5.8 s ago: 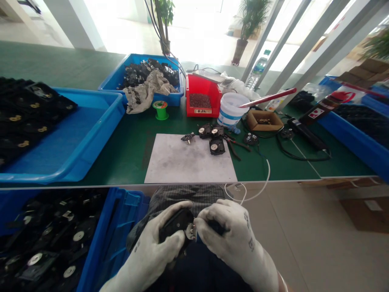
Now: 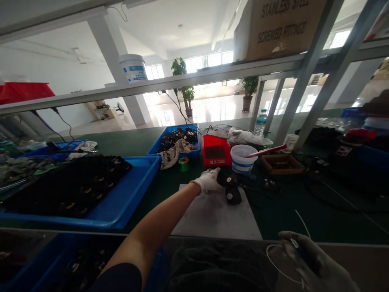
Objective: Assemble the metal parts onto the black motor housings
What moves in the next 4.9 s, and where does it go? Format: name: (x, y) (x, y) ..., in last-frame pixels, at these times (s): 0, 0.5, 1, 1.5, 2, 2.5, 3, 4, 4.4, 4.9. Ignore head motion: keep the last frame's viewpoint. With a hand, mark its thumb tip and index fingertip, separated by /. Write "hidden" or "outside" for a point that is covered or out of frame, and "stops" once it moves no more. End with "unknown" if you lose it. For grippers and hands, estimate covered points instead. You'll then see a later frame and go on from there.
black motor housing with metal disc: (222, 175) (238, 251) (221, 271) (217, 270) (214, 289) (216, 265) (214, 283) outside outside outside
small blue tool with metal tip: (304, 253) (261, 240) (244, 266) (238, 269) (240, 289) (243, 270) (235, 283) outside outside outside
left hand: (225, 181)/(223, 172) (240, 268)/(253, 221) (226, 280)/(225, 253) (221, 280)/(222, 253) (213, 287)/(221, 268) (212, 266)/(213, 247) outside/(218, 257) outside/(214, 266) outside/(220, 278) outside/(220, 277)
right hand: (295, 264)/(283, 253) (250, 230)/(240, 222) (226, 263)/(226, 254) (222, 263)/(223, 257) (220, 285)/(222, 273) (228, 256)/(229, 254) (218, 279)/(217, 267) (231, 279)/(227, 275) (227, 280)/(219, 271) (225, 279)/(218, 272)

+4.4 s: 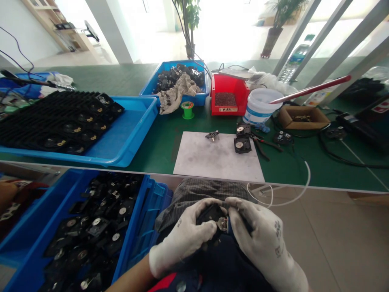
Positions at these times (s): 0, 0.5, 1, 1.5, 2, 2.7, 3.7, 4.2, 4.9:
black motor housing with metal disc: (213, 220) (214, 219) (214, 219) (215, 219) (213, 229) (211, 214) (210, 225) (211, 224) (213, 210)
small blue tool with metal tip: (236, 222) (236, 222) (236, 221) (235, 218) (233, 229) (230, 213) (230, 225) (232, 222) (226, 202)
left hand: (217, 226)/(224, 206) (216, 228)/(224, 206) (214, 227)/(223, 205) (215, 225)/(220, 202) (234, 245)/(228, 215) (214, 217)/(216, 201) (214, 231)/(220, 208) (213, 234)/(220, 205) (211, 202)/(214, 192)
right hand: (235, 208)/(227, 202) (232, 208)/(225, 203) (234, 207)/(226, 203) (221, 225)/(220, 203) (216, 240)/(215, 228) (221, 206)/(213, 203) (227, 213)/(220, 210) (220, 227)/(218, 204) (221, 198)/(215, 193)

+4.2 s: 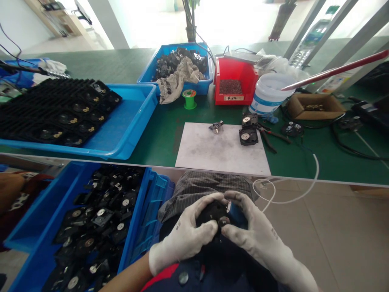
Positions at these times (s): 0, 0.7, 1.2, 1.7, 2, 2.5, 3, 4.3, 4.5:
black motor housing with metal disc: (215, 217) (216, 203) (213, 214) (213, 215) (213, 215) (212, 217) (212, 218) hidden hidden
small blue tool with metal tip: (236, 215) (230, 195) (237, 214) (236, 215) (236, 215) (236, 219) (236, 220) hidden hidden
left hand: (218, 227)/(224, 198) (215, 195)/(217, 185) (219, 220)/(221, 193) (214, 223)/(223, 195) (216, 223)/(222, 194) (213, 225)/(222, 195) (212, 226)/(222, 197) unknown
right hand: (224, 220)/(222, 197) (226, 192)/(219, 186) (233, 202)/(224, 195) (231, 202)/(221, 198) (232, 203)/(223, 200) (232, 204)/(223, 201) (231, 206)/(221, 202) (207, 221)/(212, 208) (210, 219)/(214, 209)

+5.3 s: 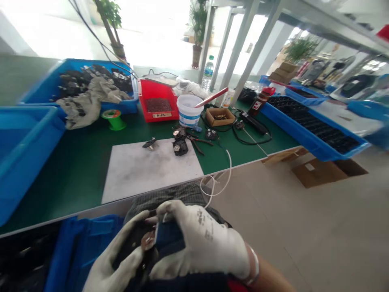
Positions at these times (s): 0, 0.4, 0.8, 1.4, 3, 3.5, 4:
small blue tool with metal tip: (168, 234) (171, 234) (170, 231) (169, 233) (173, 231) (191, 206) (208, 183)
left hand: (146, 240)/(142, 217) (151, 242)/(153, 214) (149, 243)/(152, 213) (148, 248)/(151, 215) (147, 256)/(154, 213) outside (169, 170)/(160, 148)
right hand: (154, 269)/(154, 214) (165, 226)/(162, 234) (161, 223)/(162, 230) (160, 225)/(160, 233) (165, 229)/(167, 222) unknown

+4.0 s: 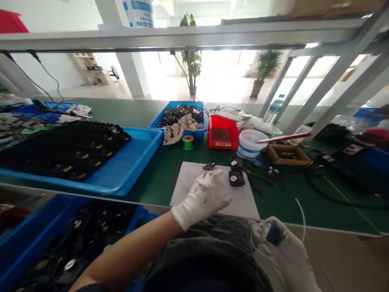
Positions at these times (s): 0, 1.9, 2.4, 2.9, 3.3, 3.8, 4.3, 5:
black motor housing with metal disc: (236, 178) (215, 234) (215, 244) (214, 248) (213, 248) (213, 253) (214, 237) (208, 247)
small blue tool with metal tip: (274, 234) (250, 252) (245, 256) (239, 254) (238, 254) (235, 249) (233, 233) (233, 252)
left hand: (226, 198)/(221, 174) (217, 235)/(215, 215) (220, 251)/(218, 225) (217, 258)/(220, 225) (215, 261)/(220, 227) (227, 273)/(221, 230) (219, 244)/(217, 223) (216, 251)/(216, 228)
right hand: (253, 226)/(262, 237) (234, 246)/(228, 236) (235, 238)/(235, 244) (228, 236)/(226, 244) (227, 237)/(226, 246) (218, 256)/(218, 237) (224, 229)/(222, 222) (224, 239)/(223, 245)

